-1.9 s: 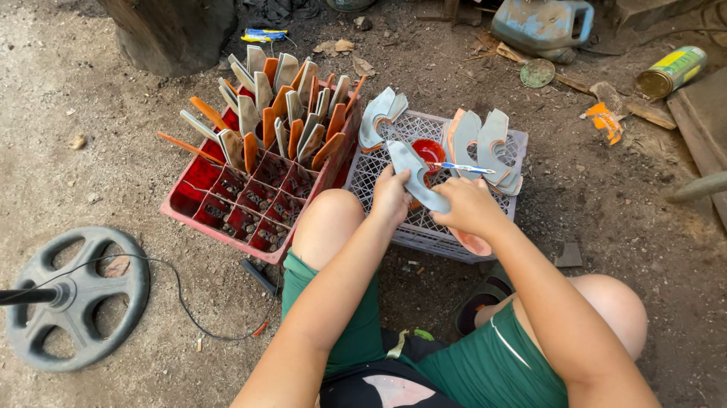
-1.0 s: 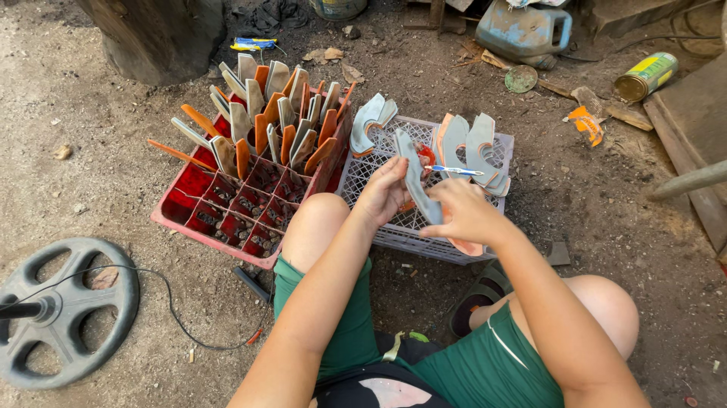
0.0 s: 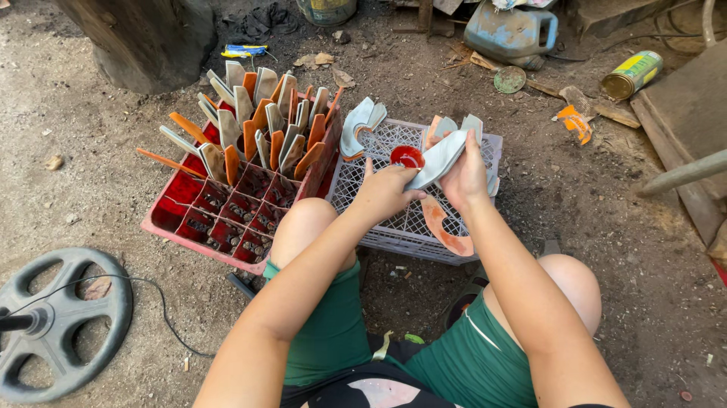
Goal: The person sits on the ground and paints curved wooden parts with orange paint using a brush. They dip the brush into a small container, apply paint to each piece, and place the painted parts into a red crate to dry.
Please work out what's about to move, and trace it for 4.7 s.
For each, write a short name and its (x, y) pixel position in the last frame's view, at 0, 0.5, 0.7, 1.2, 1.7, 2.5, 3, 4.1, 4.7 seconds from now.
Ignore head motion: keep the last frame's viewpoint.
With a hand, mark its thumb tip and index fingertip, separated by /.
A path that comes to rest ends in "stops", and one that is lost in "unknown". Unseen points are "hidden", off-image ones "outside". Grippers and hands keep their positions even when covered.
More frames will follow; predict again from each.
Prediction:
stack of curved grey pieces: (438, 161) (396, 134) (394, 131) (396, 133) (398, 135) (398, 143) (385, 130) (408, 141) (410, 137)
blue and white toothbrush: (430, 168) (430, 168) (420, 160) (414, 158) (418, 163) (437, 147) (446, 146) (438, 144) (448, 132)
left hand: (425, 199)/(416, 174) (398, 171)/(386, 155) (396, 167)/(381, 148) (397, 168)/(384, 152) (396, 171)/(384, 157) (388, 175)/(382, 159) (365, 154)/(365, 144) (395, 168)/(393, 146) (396, 167)/(396, 143)
right hand: (477, 131)/(447, 134) (438, 150)/(444, 143) (436, 173)/(441, 165) (425, 178)/(430, 171) (431, 180)/(435, 173) (448, 165)/(459, 162) (459, 160)/(460, 164) (451, 158)/(448, 155) (441, 156)/(451, 153)

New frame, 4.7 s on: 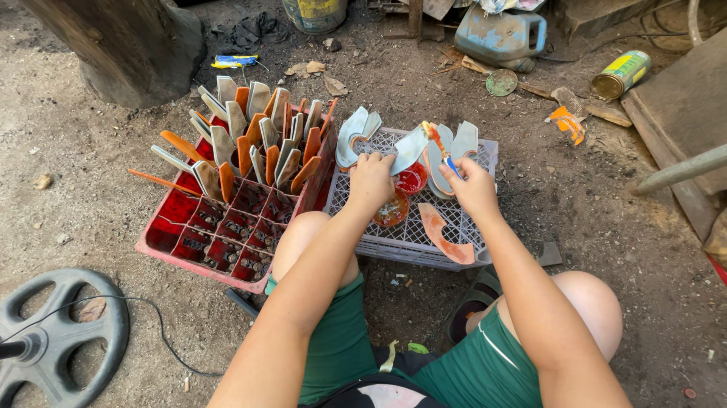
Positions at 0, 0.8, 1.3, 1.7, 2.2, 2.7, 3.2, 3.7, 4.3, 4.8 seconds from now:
stack of curved grey pieces: (407, 151) (407, 153) (409, 164) (388, 153) (394, 153) (409, 159) (407, 156) (405, 150) (407, 161) (405, 147)
blue and white toothbrush: (448, 158) (427, 183) (436, 168) (431, 184) (429, 175) (451, 166) (440, 169) (424, 183) (435, 174) (419, 180)
left hand: (393, 181)/(393, 157) (389, 190)/(388, 169) (386, 183)/(390, 170) (371, 179)/(372, 170) (375, 177)/(376, 168) (384, 185)/(386, 169) (383, 187)/(385, 169) (380, 184)/(383, 167) (384, 179)/(390, 164) (378, 176)/(380, 144)
right hand: (439, 169)/(449, 166) (448, 187)/(435, 168) (437, 182)/(437, 168) (437, 190)/(437, 185) (440, 188)/(436, 175) (444, 189)/(439, 177) (451, 178)/(451, 163) (430, 188)/(430, 175) (440, 178)/(443, 165) (420, 186)/(420, 173)

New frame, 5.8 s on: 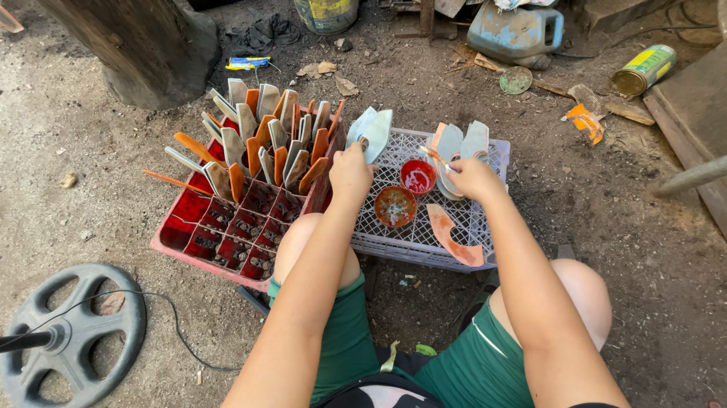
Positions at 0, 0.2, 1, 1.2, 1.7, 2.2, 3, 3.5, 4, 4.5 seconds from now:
stack of curved grey pieces: (376, 136) (380, 148) (395, 151) (411, 152) (410, 153) (403, 145) (414, 150) (405, 146) (401, 146) (398, 145)
blue and white toothbrush: (448, 164) (431, 181) (451, 164) (456, 159) (432, 169) (454, 161) (466, 153) (459, 152) (483, 144) (466, 158)
left hand: (376, 169)/(363, 150) (385, 156)/(379, 160) (383, 145)/(397, 152) (396, 150)/(412, 158) (399, 151)/(413, 158) (388, 144)/(403, 150) (394, 149)/(411, 158) (387, 143)/(404, 153) (382, 143)/(397, 151) (379, 142)/(396, 151)
right hand: (445, 174)/(445, 174) (444, 188)/(444, 189) (450, 175)/(453, 164) (451, 171)/(450, 158) (450, 173)/(448, 161) (457, 172)/(458, 159) (454, 164)/(458, 152) (461, 159)/(467, 144) (476, 159)/(480, 148) (458, 174)/(459, 159)

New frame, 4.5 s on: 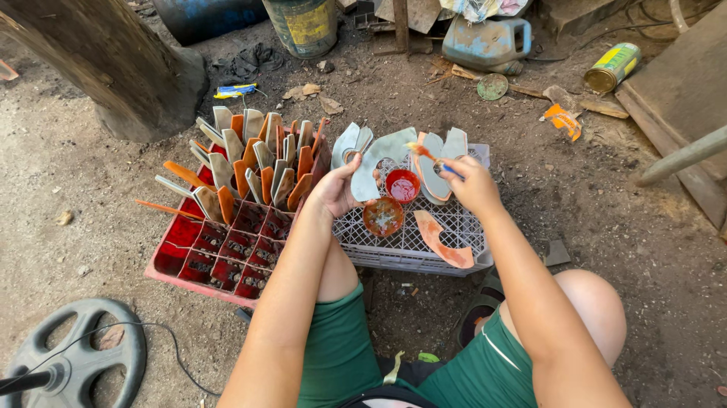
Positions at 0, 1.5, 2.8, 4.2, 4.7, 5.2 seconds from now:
stack of curved grey pieces: (374, 156) (370, 146) (416, 148) (384, 170) (396, 171) (397, 180)
blue and white toothbrush: (441, 164) (447, 155) (486, 151) (421, 188) (434, 173) (423, 191)
left hand: (356, 156)/(373, 163) (360, 154)/(378, 154) (396, 192)/(374, 140) (361, 189)/(364, 183) (372, 188)/(375, 180) (367, 194)/(375, 184)
right hand: (435, 180)/(435, 166) (449, 162)/(445, 161) (456, 152)/(462, 160) (429, 190)/(431, 188) (435, 185)/(435, 178) (437, 192)/(438, 186)

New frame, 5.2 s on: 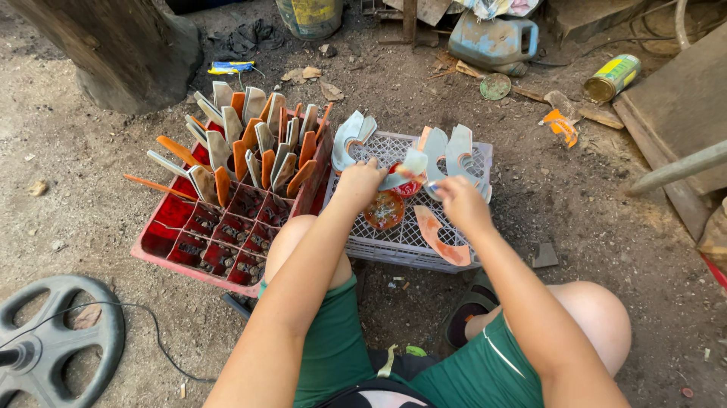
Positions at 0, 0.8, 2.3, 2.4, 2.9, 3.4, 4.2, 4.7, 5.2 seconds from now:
stack of curved grey pieces: (403, 172) (399, 172) (396, 159) (392, 159) (378, 160) (392, 168) (392, 163) (383, 158) (388, 156)
blue and white toothbrush: (429, 186) (441, 179) (465, 162) (448, 170) (459, 152) (439, 159) (438, 156) (435, 173) (436, 160)
left hand: (372, 185)/(380, 175) (366, 184)/(382, 170) (366, 184)/(374, 167) (362, 179)/(371, 164) (384, 163)/(379, 162) (377, 161)/(400, 165) (379, 162)/(400, 165) (371, 156)/(391, 159) (379, 156)/(395, 156)
right hand: (443, 188)/(445, 182) (451, 184)/(449, 178) (465, 171)/(469, 166) (455, 178)/(458, 171) (466, 162)/(460, 156) (438, 173)/(437, 163) (439, 172)/(436, 164) (442, 179)/(441, 175) (431, 171)/(436, 164)

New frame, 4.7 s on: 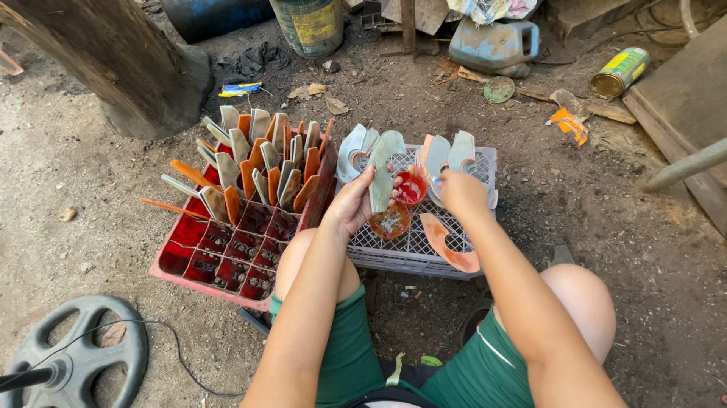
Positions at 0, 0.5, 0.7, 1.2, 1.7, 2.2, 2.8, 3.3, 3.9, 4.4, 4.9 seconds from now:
stack of curved grey pieces: (381, 168) (386, 165) (385, 163) (389, 167) (380, 160) (384, 165) (389, 177) (381, 165) (381, 168) (378, 165) (340, 157)
blue and white toothbrush: (435, 179) (434, 166) (428, 172) (425, 164) (442, 160) (431, 161) (442, 158) (432, 163) (440, 168) (421, 190) (421, 193)
left hand: (369, 166)/(389, 167) (377, 166)/(393, 165) (376, 164)/(395, 165) (377, 166)/(398, 168) (366, 164)/(386, 165) (369, 165)/(390, 167) (375, 171)/(397, 178) (365, 165)/(388, 167) (367, 168)/(389, 169) (363, 167)/(388, 165) (329, 172)/(353, 152)
right hand: (442, 184)/(441, 180) (430, 177)/(435, 170) (427, 181)/(431, 173) (435, 172)/(436, 165) (440, 173)/(441, 165) (440, 172)/(437, 161) (443, 170)/(440, 162) (444, 172)/(440, 165) (455, 172)/(453, 172) (422, 190)/(437, 200) (422, 181)/(436, 176)

